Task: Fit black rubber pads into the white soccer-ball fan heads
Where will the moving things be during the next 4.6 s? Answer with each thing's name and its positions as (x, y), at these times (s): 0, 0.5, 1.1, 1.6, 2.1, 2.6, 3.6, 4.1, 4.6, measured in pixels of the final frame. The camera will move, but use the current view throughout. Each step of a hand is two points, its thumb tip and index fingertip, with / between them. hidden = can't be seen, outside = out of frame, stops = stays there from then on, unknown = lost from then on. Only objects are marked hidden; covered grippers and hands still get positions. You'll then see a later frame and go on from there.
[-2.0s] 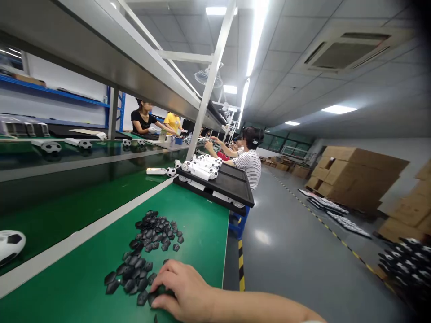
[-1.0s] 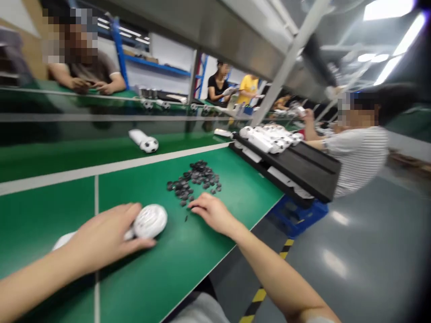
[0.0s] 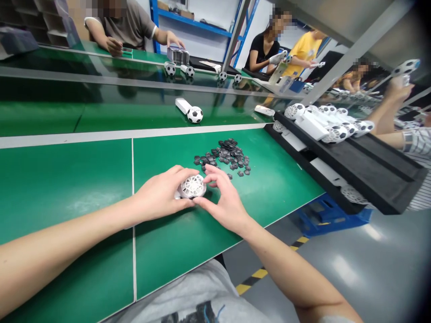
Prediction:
white soccer-ball handheld fan: (187, 188) (184, 192) (174, 183) (175, 183) (175, 183) (174, 186) (179, 189) stops
black pentagonal rubber pad: (196, 201) (189, 202) (180, 199) (172, 196) (172, 196) (168, 198) hidden hidden hidden
black pentagonal rubber pad: hidden hidden hidden (186, 207) (184, 205) (182, 204) (169, 208) (170, 209) hidden
black pentagonal rubber pad: hidden hidden hidden hidden hidden hidden (203, 201) (187, 209) (184, 210)
left hand: (195, 200)/(199, 176) (184, 200)/(193, 176) (170, 195)/(193, 179) (187, 212)/(192, 176) (188, 207)/(192, 179) (187, 214)/(190, 181) (182, 217)/(193, 189) (182, 216)/(194, 193) (187, 211)/(193, 200)
right hand: (197, 199)/(202, 185) (225, 178)/(225, 175) (231, 177)/(225, 174) (190, 207)/(188, 205) (185, 205)/(192, 181) (212, 177)/(212, 176) (210, 201)/(200, 201) (190, 209)/(189, 209) (181, 213)/(193, 203)

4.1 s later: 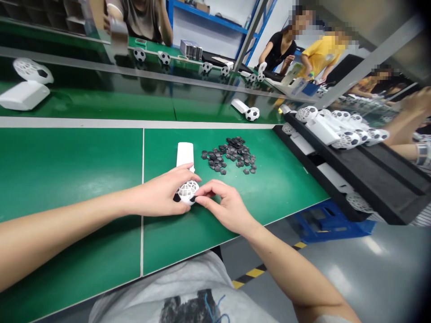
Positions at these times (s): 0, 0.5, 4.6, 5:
black pentagonal rubber pad: hidden hidden (217, 176) (197, 190)
right hand: (197, 198)/(196, 199) (188, 201)/(199, 193) (223, 176)/(217, 175) (201, 190)/(200, 190)

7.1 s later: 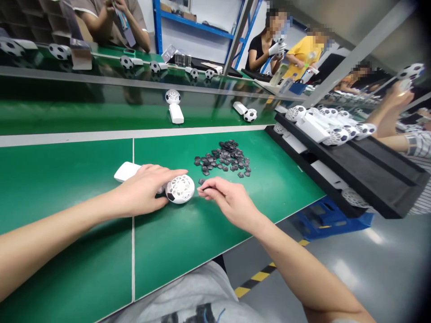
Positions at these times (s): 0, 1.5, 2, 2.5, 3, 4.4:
white soccer-ball handheld fan: (167, 185) (168, 182) (169, 181) (172, 184) (173, 180) (162, 192)
black pentagonal rubber pad: (201, 189) (187, 193) (174, 201) (162, 202) (166, 201) hidden
black pentagonal rubber pad: hidden hidden hidden (190, 192) (180, 199) hidden
left hand: (170, 195)/(187, 173) (188, 197)/(187, 176) (184, 206)/(186, 178) (164, 208)/(190, 186) (183, 205)/(188, 191) (154, 216)/(166, 193)
right hand: (206, 192)/(197, 192) (187, 193)/(192, 183) (202, 183)/(199, 182) (192, 195)/(192, 195) (180, 200)/(184, 198) (195, 197)/(193, 199)

